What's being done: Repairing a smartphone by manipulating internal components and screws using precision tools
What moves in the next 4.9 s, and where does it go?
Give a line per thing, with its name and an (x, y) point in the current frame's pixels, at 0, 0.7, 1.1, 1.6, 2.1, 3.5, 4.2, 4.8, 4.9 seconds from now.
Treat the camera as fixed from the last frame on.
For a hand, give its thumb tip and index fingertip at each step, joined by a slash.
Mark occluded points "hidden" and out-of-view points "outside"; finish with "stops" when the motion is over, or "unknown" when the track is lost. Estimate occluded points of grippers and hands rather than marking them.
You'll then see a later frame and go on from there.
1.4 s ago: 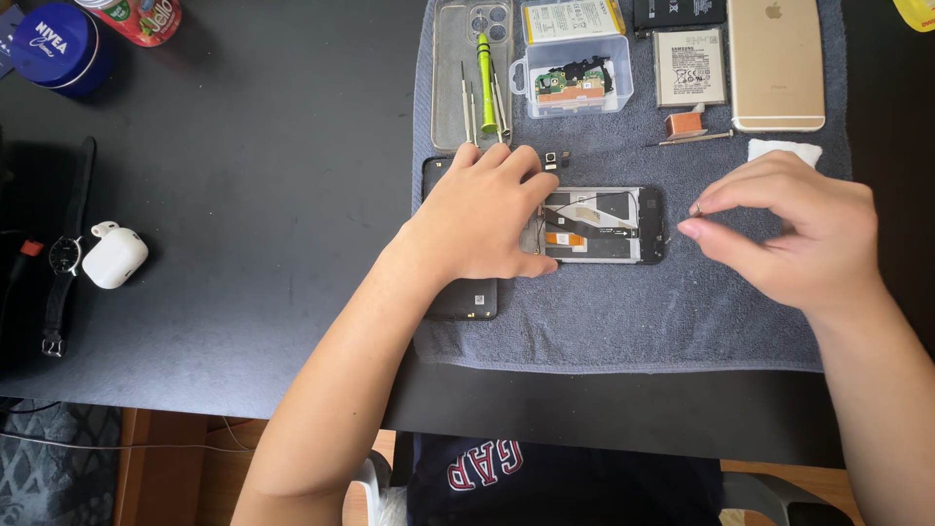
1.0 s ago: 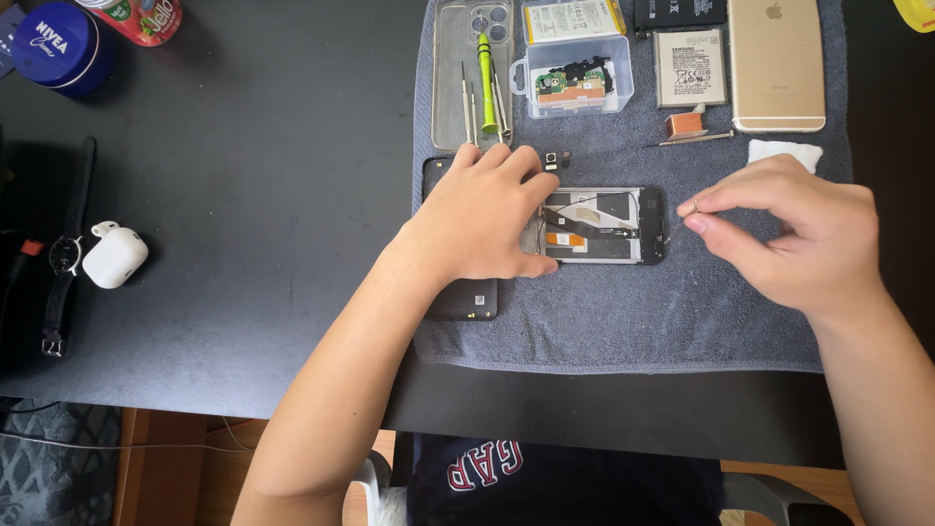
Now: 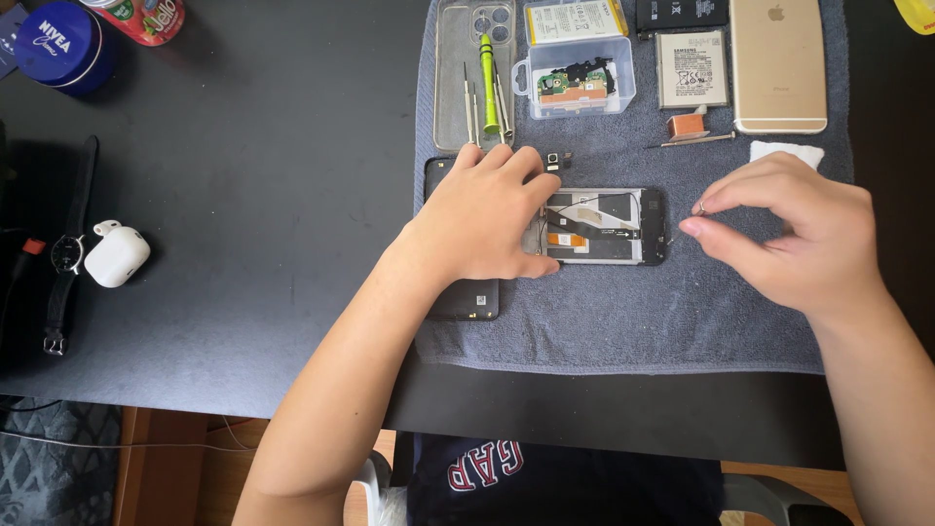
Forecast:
small silver precision screwdriver: (685, 221) (689, 223) (687, 221) (692, 224) (690, 223) (691, 221) (712, 210) (718, 196) (718, 195)
left hand: (553, 272)/(543, 194) (553, 272)/(543, 194) (553, 271)/(543, 193) (553, 272)/(541, 196) (553, 271)/(541, 195) (553, 271)/(541, 195) (627, 233)/(620, 250) (675, 264)/(670, 285) (679, 259)/(673, 285)
right hand: (682, 220)/(706, 215) (697, 219)/(705, 215) (687, 218)/(708, 219) (698, 214)/(710, 207) (694, 219)/(708, 218) (696, 215)/(707, 215) (718, 193)/(735, 191) (723, 183)/(738, 183) (721, 180)/(738, 181)

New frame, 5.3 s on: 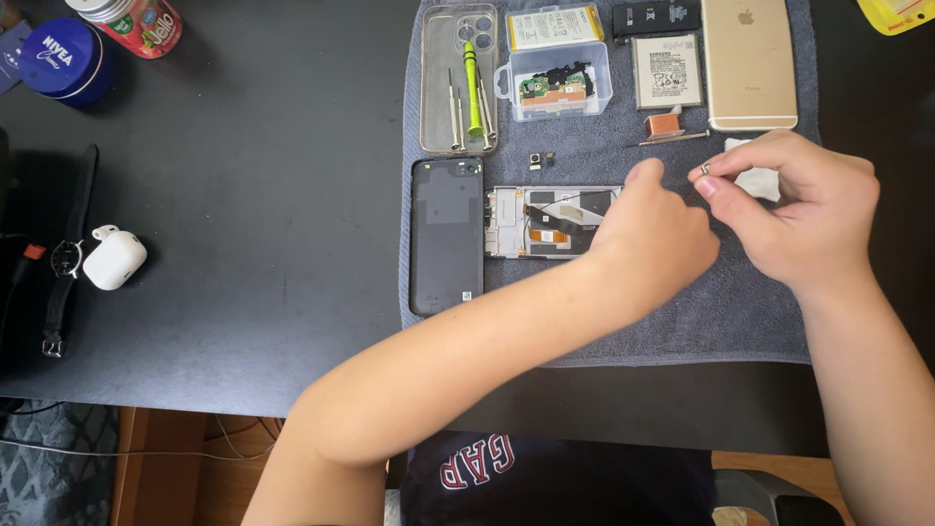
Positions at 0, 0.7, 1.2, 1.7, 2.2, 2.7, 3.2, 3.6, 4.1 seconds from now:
small silver precision screwdriver: (695, 186) (703, 179) (705, 182) (706, 180) (706, 179) (708, 182) (667, 215) (655, 214) (662, 225)
left hand: (657, 255)/(664, 265) (663, 247)/(671, 262) (665, 257)/(669, 270) (666, 243)/(671, 255) (653, 252)/(673, 258) (648, 254)/(666, 258) (607, 228)/(606, 222) (616, 248)/(607, 233) (613, 248)/(602, 235)
right hand: (700, 174)/(716, 171) (710, 161)/(728, 159) (712, 161)/(730, 159) (713, 163)/(728, 161) (712, 161)/(730, 159) (714, 160)/(730, 161) (672, 203)/(678, 203) (664, 206)/(674, 208) (661, 213)/(684, 218)

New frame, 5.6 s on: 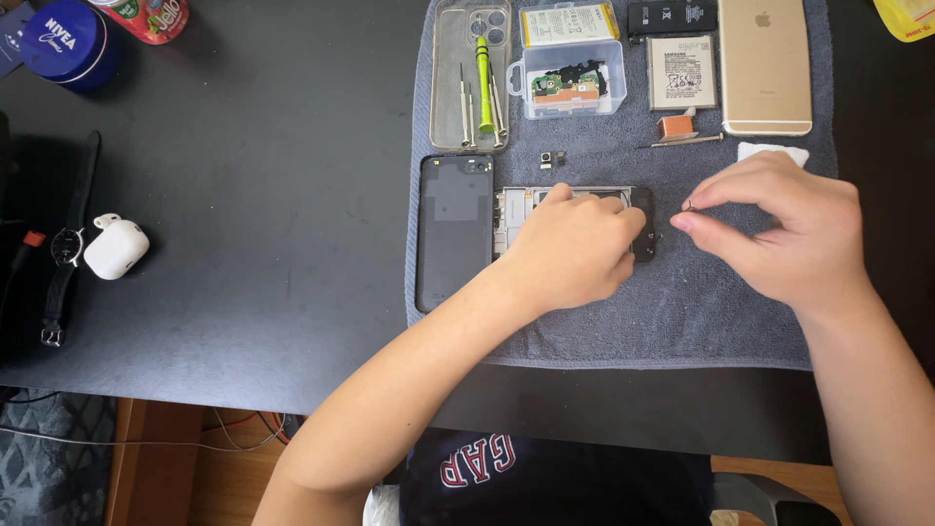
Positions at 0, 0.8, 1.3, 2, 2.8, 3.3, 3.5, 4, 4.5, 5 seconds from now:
small silver precision screwdriver: (673, 222) (721, 193) (740, 178) (749, 174) (734, 186) (686, 218) (673, 219) (661, 229) stops
left hand: (624, 251)/(612, 241) (654, 243)/(663, 263) (661, 252)/(676, 255) (669, 233)/(686, 223) (579, 59)/(608, 42) (588, 270)/(587, 189) (580, 271)/(581, 193) stops
right hand: (671, 217)/(694, 210) (731, 180)/(756, 174) (753, 166)/(784, 155) (761, 162)/(793, 154) (746, 168)/(772, 159) (695, 199)/(706, 193) (677, 211)/(692, 202) (666, 220)/(680, 214) (661, 225)/(683, 223) (668, 227)/(683, 225)

